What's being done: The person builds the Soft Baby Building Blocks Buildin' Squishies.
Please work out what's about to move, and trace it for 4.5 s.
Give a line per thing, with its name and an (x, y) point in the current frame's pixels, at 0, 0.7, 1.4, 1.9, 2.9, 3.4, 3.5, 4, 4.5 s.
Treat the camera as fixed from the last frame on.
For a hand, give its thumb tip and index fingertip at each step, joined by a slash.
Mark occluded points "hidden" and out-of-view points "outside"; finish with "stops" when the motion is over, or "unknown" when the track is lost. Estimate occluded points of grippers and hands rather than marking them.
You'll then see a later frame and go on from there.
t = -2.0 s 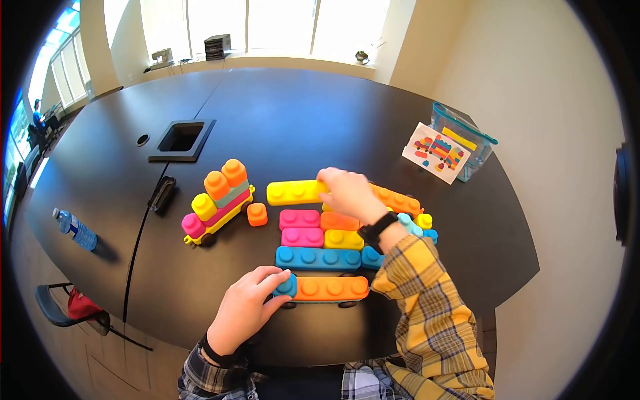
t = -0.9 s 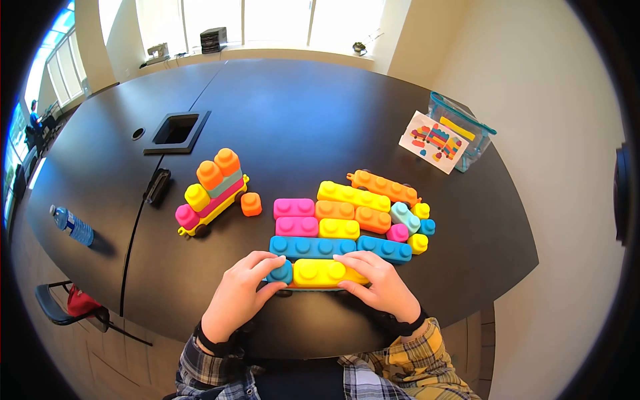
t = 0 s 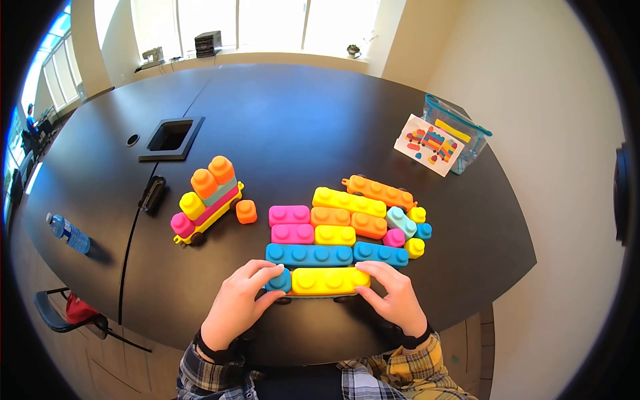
yellow three-stud block: (329, 280) (326, 281) (326, 280) (329, 281) (327, 282) (327, 282) (327, 282) (322, 292) (324, 293)
pink two-stud block: (289, 214) (289, 215) (281, 222) (286, 278) stops
pink two-stud block: (292, 234) (292, 234) (292, 234) (292, 234) (292, 234) (298, 225) (320, 223) (344, 273) (345, 277)
left hand: (281, 291)/(280, 269) (275, 223)/(276, 208) (264, 229)/(267, 210) (277, 286)/(274, 263) (277, 284)/(271, 259) (277, 285)/(270, 258) (277, 284)/(270, 257) (279, 284)/(271, 256) (282, 283)/(274, 255)
right hand: (356, 287)/(360, 262) (353, 285)/(355, 265) (351, 286)/(353, 266) (350, 286)/(351, 266) (317, 237)/(316, 223) (313, 226)/(318, 212) (337, 225)/(342, 209) (356, 279)/(358, 257) (347, 284)/(345, 262)

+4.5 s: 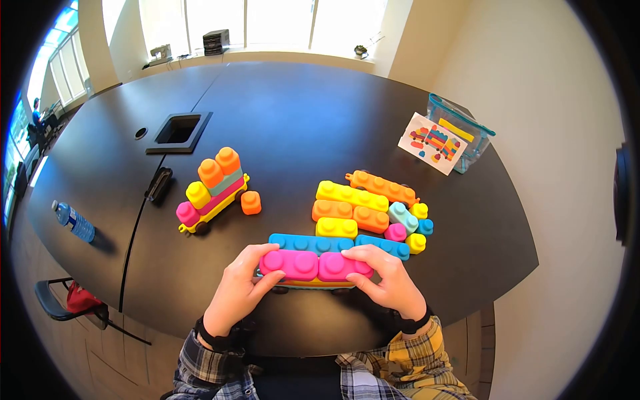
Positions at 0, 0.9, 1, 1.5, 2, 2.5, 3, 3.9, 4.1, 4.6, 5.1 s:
yellow three-stud block: (324, 282) (322, 278) (321, 278) (321, 279) (321, 279) (320, 276) (318, 275) (315, 275) stops
blue four-stud block: (311, 243) (311, 243) (311, 243) (311, 243) (311, 241) (323, 219) (317, 247) (314, 252) (315, 252) (310, 253) (310, 252)
left hand: (283, 270)/(276, 243) (276, 265)/(269, 238) (277, 266)/(270, 239) (279, 267)/(270, 241) (279, 266)/(269, 240) (281, 261)/(273, 233) (269, 254)/(263, 221) (267, 251)/(257, 231) (266, 250)/(257, 232) (253, 207)/(255, 189) (242, 218)/(258, 179)
right hand: (347, 274)/(346, 252) (352, 274)/(356, 245) (357, 273)/(358, 245) (366, 250)/(365, 234) (351, 246)/(341, 237) (371, 225)/(368, 206) (366, 253)/(365, 235) (357, 256)/(356, 236) stops

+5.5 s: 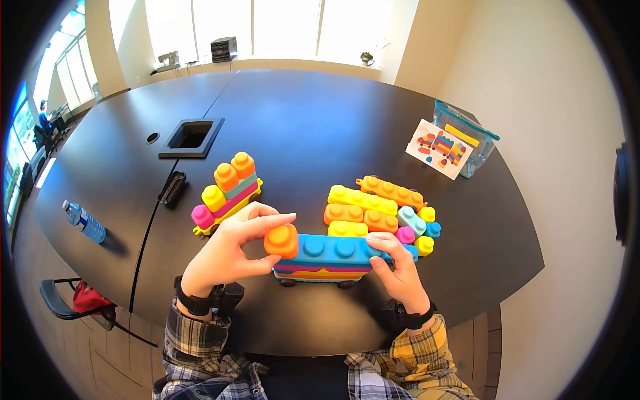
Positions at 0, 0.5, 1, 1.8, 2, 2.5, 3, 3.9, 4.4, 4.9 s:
yellow three-stud block: (327, 274) (327, 273) (336, 197) (329, 171) stops
pink two-stud block: (299, 269) (298, 268) (295, 185) (302, 160) stops
pink two-stud block: (347, 269) (348, 270) (358, 193) (341, 164) stops
blue four-stud block: (327, 251) (328, 252) (334, 163) (324, 145) stops
orange single-stud block: (281, 241) (281, 241) (280, 139) (293, 131) stops
block wagon with mint wheeled base: (319, 280) (319, 279) (324, 207) (321, 179) (321, 182) stops
stepped block train car with yellow base: (227, 196) (227, 196) (227, 196) (227, 196) (227, 196) (241, 184) (255, 186) (242, 195) stops
orange wheeled base: (393, 192) (393, 192) (393, 192) (393, 192) (393, 192) (393, 192) (393, 192) (397, 180) (352, 257) (328, 283)
left hand: (272, 257)/(294, 214) (282, 282)/(283, 242) (283, 196)/(280, 159) (290, 175)/(283, 156) (288, 177)/(283, 157) (241, 195)/(234, 156) (250, 194)/(249, 158) (301, 265)/(292, 253) (293, 282)/(278, 242) (298, 296)/(293, 261)
right hand: (367, 259)/(365, 239) (361, 278)/(363, 247) (359, 214)/(366, 190) (347, 180)/(346, 160) (348, 183)/(347, 163) (348, 182)/(348, 164) (347, 185)/(347, 160) (407, 195)/(408, 180) (370, 271)/(372, 247) (342, 290)/(339, 269)

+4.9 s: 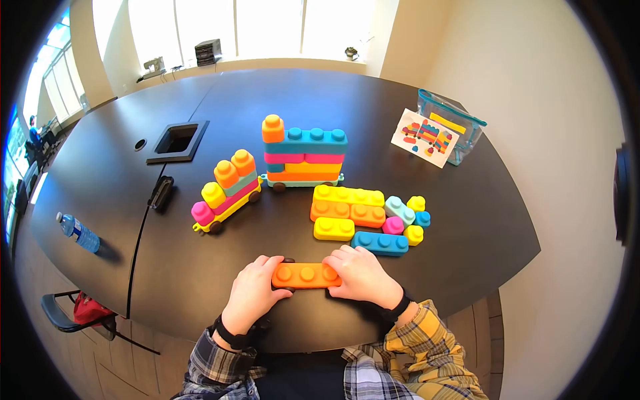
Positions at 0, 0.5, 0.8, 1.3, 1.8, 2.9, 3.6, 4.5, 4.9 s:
blue three-stud block: (380, 243) (380, 243) (380, 243) (380, 243) (380, 243) (360, 236) (310, 269) stops
left hand: (288, 292)/(280, 257) (290, 288)/(285, 259) (291, 289)/(286, 259) (290, 287)/(286, 258) (289, 288)/(285, 257) (291, 278)/(283, 235) (284, 276)/(282, 257) (289, 272)/(288, 251) (289, 272)/(287, 252)
right hand: (332, 283)/(328, 263) (350, 279)/(351, 261) (350, 278)/(353, 262) (350, 278)/(353, 262) (349, 277)/(353, 262) (381, 249)/(390, 231) (332, 274)/(336, 256) (403, 228)/(413, 218) (415, 235)/(420, 224)

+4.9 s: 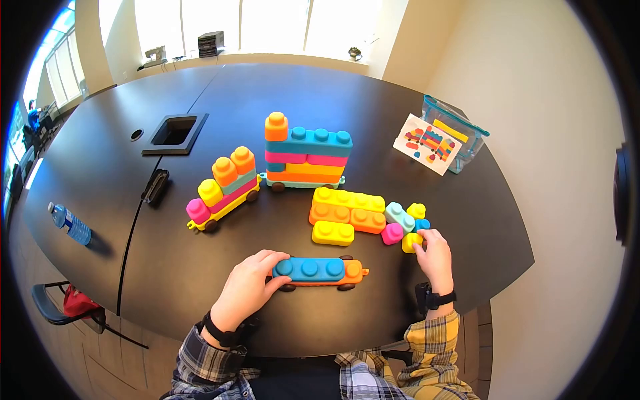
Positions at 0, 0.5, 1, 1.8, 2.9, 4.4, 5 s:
blue three-stud block: (309, 269) (309, 269) (308, 268) (307, 268) (307, 270) (331, 269) (332, 269)
yellow single-stud block: (411, 243) (368, 261) (356, 266) stops
orange two-stud block: (330, 213) (330, 213) (330, 213) (330, 213) (330, 206) (296, 266) (296, 266)
right hand: (413, 243)/(419, 231) (372, 266)/(377, 247) (351, 272)/(355, 257) (350, 274)/(356, 259) (341, 210)/(347, 197) (309, 273)/(312, 252) (353, 235)/(356, 215)

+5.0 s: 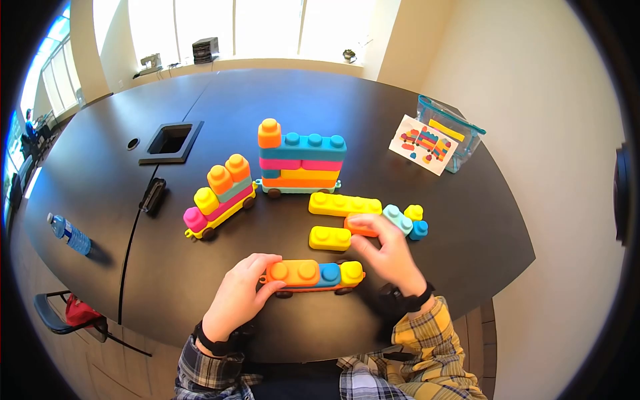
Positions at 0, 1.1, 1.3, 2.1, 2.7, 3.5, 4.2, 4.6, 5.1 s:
blue three-stud block: (329, 274) (324, 283) (322, 284) (316, 285) (317, 285) (318, 285) (319, 284) (319, 284) hidden
orange two-stud block: (293, 272) (292, 271) (292, 271) (290, 271) (290, 271) (291, 271) (291, 271) (291, 271) (289, 286)
orange two-stud block: (362, 225) (345, 265) (345, 267) (342, 270) stops
yellow two-stud block: (330, 238) (330, 238) (330, 238) (330, 238) (330, 238) (330, 238) (330, 238) (322, 233) (292, 264)
right hand: (349, 240)/(351, 220) (362, 263)/(363, 249) (354, 269)/(355, 251) (343, 276)/(344, 255) (342, 277)/(343, 254) (343, 276)/(343, 254) (343, 247)/(341, 225) (336, 250)/(335, 219) (311, 279)/(304, 248)

